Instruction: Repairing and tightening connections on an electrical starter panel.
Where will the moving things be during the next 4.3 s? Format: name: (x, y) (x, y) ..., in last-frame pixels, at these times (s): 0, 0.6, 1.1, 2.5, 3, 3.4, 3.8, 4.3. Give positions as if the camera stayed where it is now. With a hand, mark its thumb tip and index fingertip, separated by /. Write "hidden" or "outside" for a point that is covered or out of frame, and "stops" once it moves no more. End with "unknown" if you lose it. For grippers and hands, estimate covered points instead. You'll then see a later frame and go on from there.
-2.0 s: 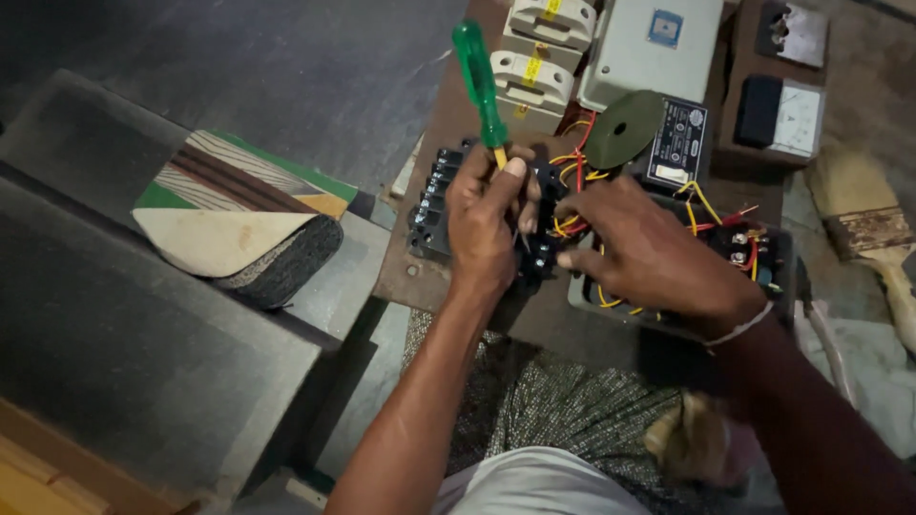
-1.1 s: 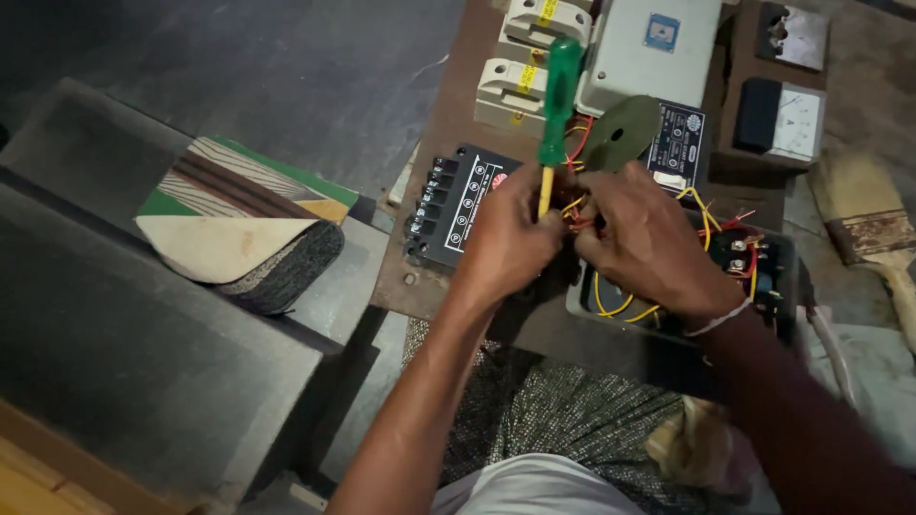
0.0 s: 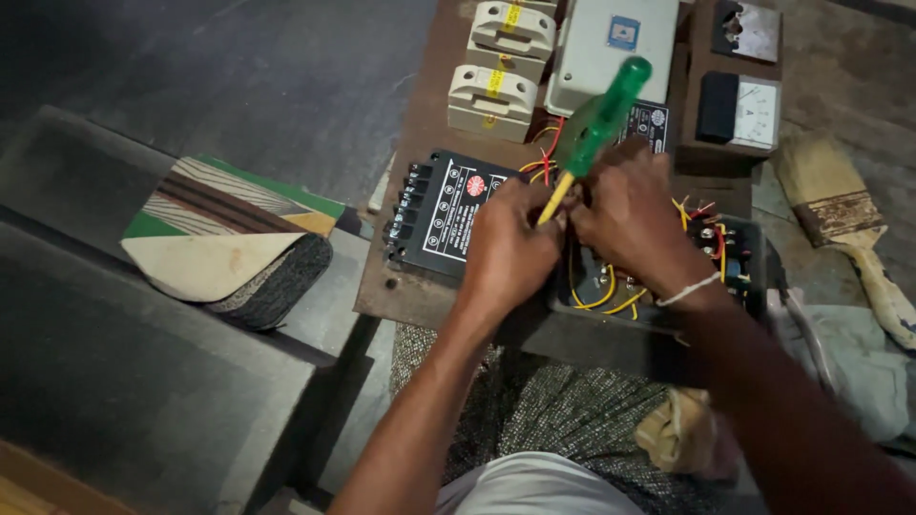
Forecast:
green-handled screwdriver: (580, 160) (561, 152) (537, 139) (552, 145) (559, 151) (519, 127) (514, 127) (523, 137)
short yellow wire: hidden (565, 222) (566, 223) (564, 219) (561, 223) (545, 273) (548, 269) (551, 266)
left hand: (557, 217)/(556, 197) (558, 216)/(558, 210) (539, 201)/(539, 199) (563, 201)/(551, 208) (554, 204)/(549, 212) (525, 178)/(522, 198) (523, 188)/(522, 186) (528, 194)/(526, 197)
right hand: (572, 210)/(574, 200) (558, 245)/(564, 224) (558, 242)/(565, 215) (564, 227)/(566, 202) (560, 230)/(557, 212) (551, 284)/(556, 270) stops

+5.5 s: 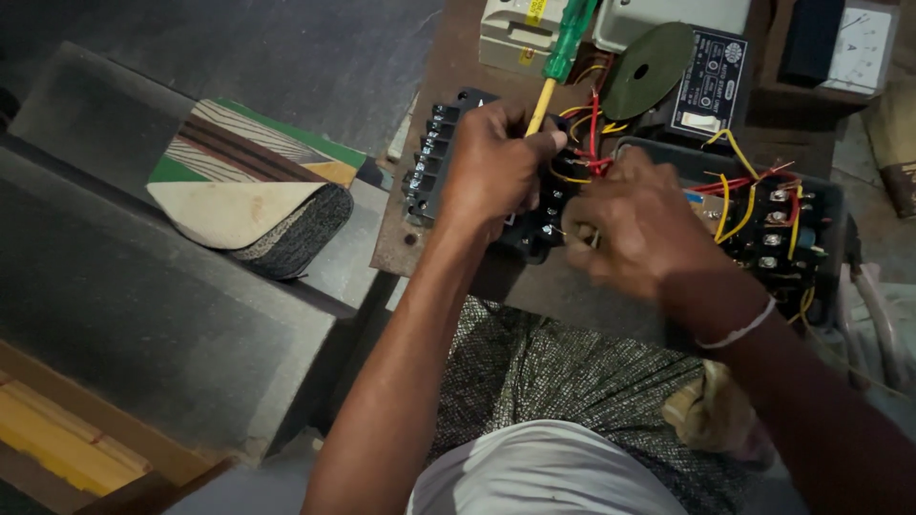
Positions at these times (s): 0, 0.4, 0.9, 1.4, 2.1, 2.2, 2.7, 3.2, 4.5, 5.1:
green-handled screwdriver: (557, 67) (557, 68) (560, 66) (555, 63) (546, 96) (541, 97) (544, 116) (562, 140) (581, 150) (581, 155)
short yellow wire: (587, 236) (585, 239) (586, 199) (582, 199) (575, 218) stops
left hand: (560, 134)/(557, 131) (559, 134)/(556, 135) (562, 130)/(559, 134) (560, 118)/(558, 130) (561, 160)/(571, 143) (554, 176)/(566, 153) (544, 189)/(554, 161) (542, 197)/(557, 181) (559, 205)/(565, 191) (561, 201)/(567, 187)
right hand: (576, 261)/(586, 243) (574, 253)/(573, 233) (564, 244)/(571, 232) (567, 246)/(571, 229) (545, 111)/outside (540, 112)/outside (561, 129)/outside (547, 160)/(599, 38) (584, 170)/(564, 73) (598, 153)/(557, 70)

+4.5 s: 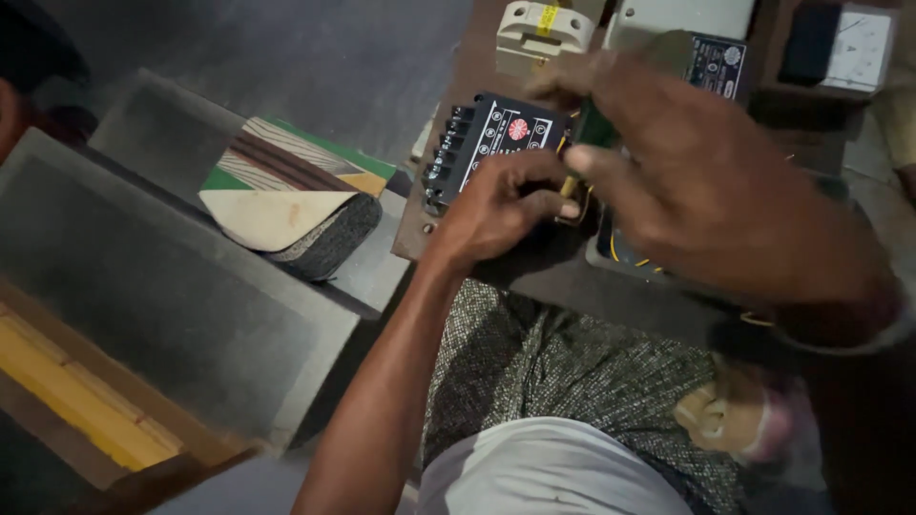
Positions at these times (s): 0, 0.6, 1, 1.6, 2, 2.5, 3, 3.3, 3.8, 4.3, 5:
green-handled screwdriver: (582, 150) (583, 155) (577, 150) (576, 152) (576, 154) (576, 156) (599, 106) (598, 121) (606, 130) (600, 131) (611, 126)
left hand: (571, 208)/(578, 195) (572, 204)/(579, 191) (578, 204)/(579, 193) (578, 208)/(583, 197) (568, 204)/(581, 196) (558, 214)/(578, 199) (579, 184)/(586, 166) (583, 189)/(587, 171) (584, 191)/(595, 172) (583, 191)/(596, 169) (585, 197)/(599, 176)
right hand: (571, 159)/(546, 73) (584, 145)/(543, 72) (562, 63)/(579, 137) (545, 86)/(584, 154) (555, 97)/(586, 155) (555, 36)/(552, 108) outside/(597, 75) outside/(590, 63) (599, 8)/(579, 77) outside/(576, 73) (611, 17)/(610, 124)

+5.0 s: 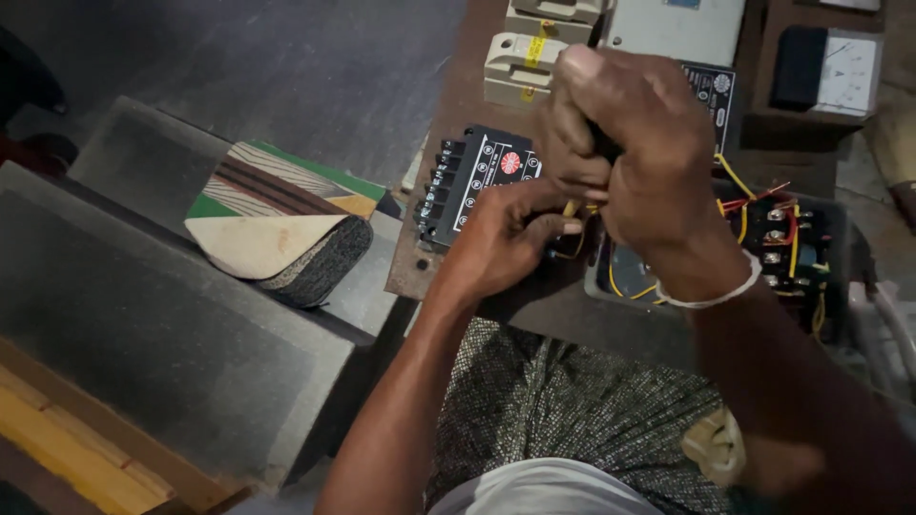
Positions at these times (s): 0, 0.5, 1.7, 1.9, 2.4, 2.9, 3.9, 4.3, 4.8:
green-handled screwdriver: (594, 157) (591, 161) (586, 150) (575, 167) (533, 160) (494, 156) (497, 144) (490, 145) (502, 164)
left hand: (572, 223)/(585, 202) (575, 222)/(585, 203) (569, 214)/(582, 205) (570, 214)/(564, 209) (565, 204)/(554, 179) (538, 186)/(533, 183) (541, 181)/(535, 190) (539, 183)/(547, 172) (554, 200)/(546, 200)
right hand: (588, 62)/(592, 158) (588, 59)/(586, 157) (629, 31)/(575, 139) (622, 26)/(558, 125) (586, 152)/(576, 151) (558, 215)/(558, 180) (567, 204)/(567, 202) (579, 200)/(576, 203) (573, 209)/(570, 214)

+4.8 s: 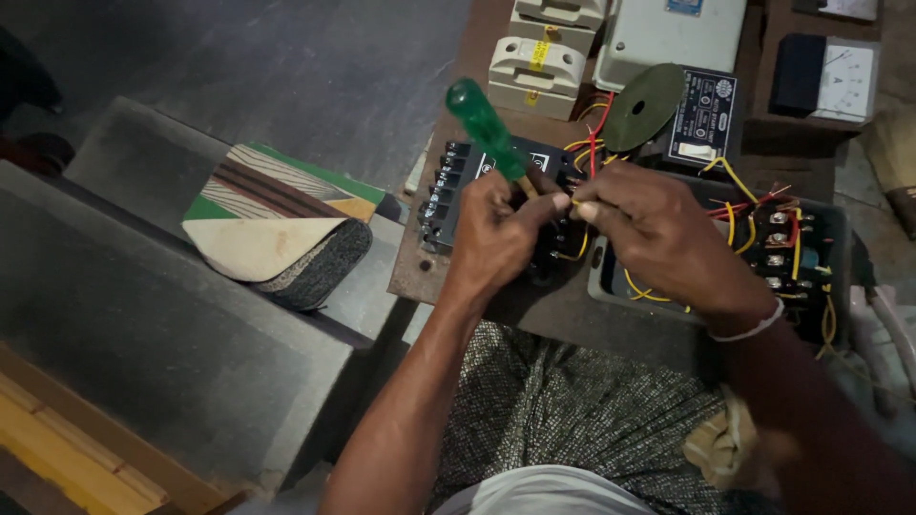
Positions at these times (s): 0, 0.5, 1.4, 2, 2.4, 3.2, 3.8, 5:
green-handled screwdriver: (510, 163) (474, 146) (478, 149) (478, 150) (477, 150) (482, 152) (483, 155) (526, 161)
short yellow wire: (577, 202) (580, 217) (577, 235) (583, 238) (590, 225) stops
left hand: (561, 200)/(553, 200) (535, 177)/(536, 181) (538, 184)/(537, 184) (541, 182)/(540, 185) (541, 184)/(537, 182) (544, 185)/(541, 185) (543, 188)/(541, 190) (569, 210)/(557, 208)
right hand: (581, 210)/(577, 215) (593, 236)/(586, 215) (594, 254)/(604, 239) (593, 264)/(604, 254) (590, 255)/(601, 254) (588, 257)/(597, 259) (587, 252)/(590, 249) (579, 259)/(585, 243)

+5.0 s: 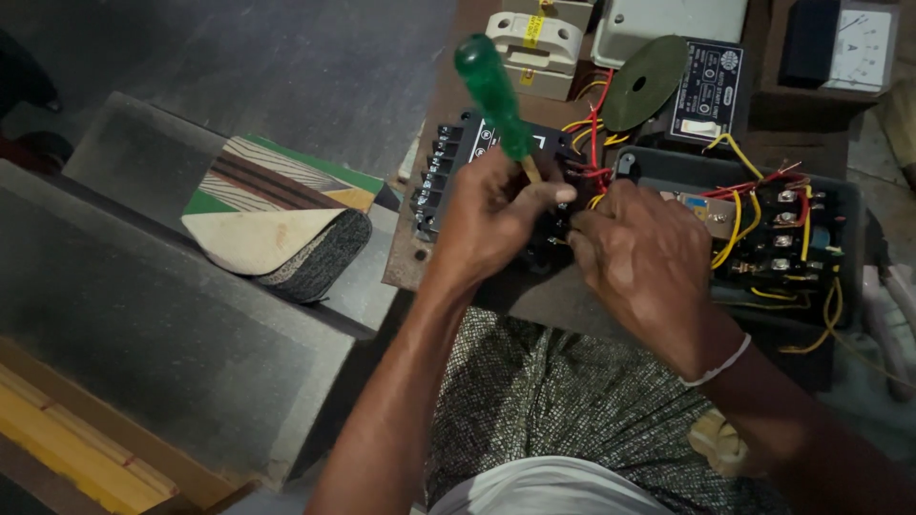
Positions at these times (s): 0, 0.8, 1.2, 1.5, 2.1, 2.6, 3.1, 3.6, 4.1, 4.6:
green-handled screwdriver: (518, 143) (597, 131) (610, 134) (625, 122) (629, 131) (626, 142) (614, 150) (601, 138) (596, 144) (599, 145)
short yellow wire: (593, 205) (614, 225) stops
left hand: (564, 193)/(552, 191) (591, 205)/(594, 172) (580, 211)/(584, 163) (570, 248)/(547, 147) (580, 249)/(549, 150) (573, 252)/(547, 149) (571, 251)/(549, 145) (572, 249)/(548, 147) (593, 190)/(589, 183) (583, 194)/(593, 179)
right hand: (577, 243)/(583, 226) (588, 134)/(583, 38) (573, 125)/(587, 33) (589, 119)/(597, 40) (596, 119)/(599, 40) (604, 127)/(591, 52) (589, 143)/(575, 80) (601, 124)/(600, 59) (553, 65)/(586, 126) (562, 40)/(567, 103)

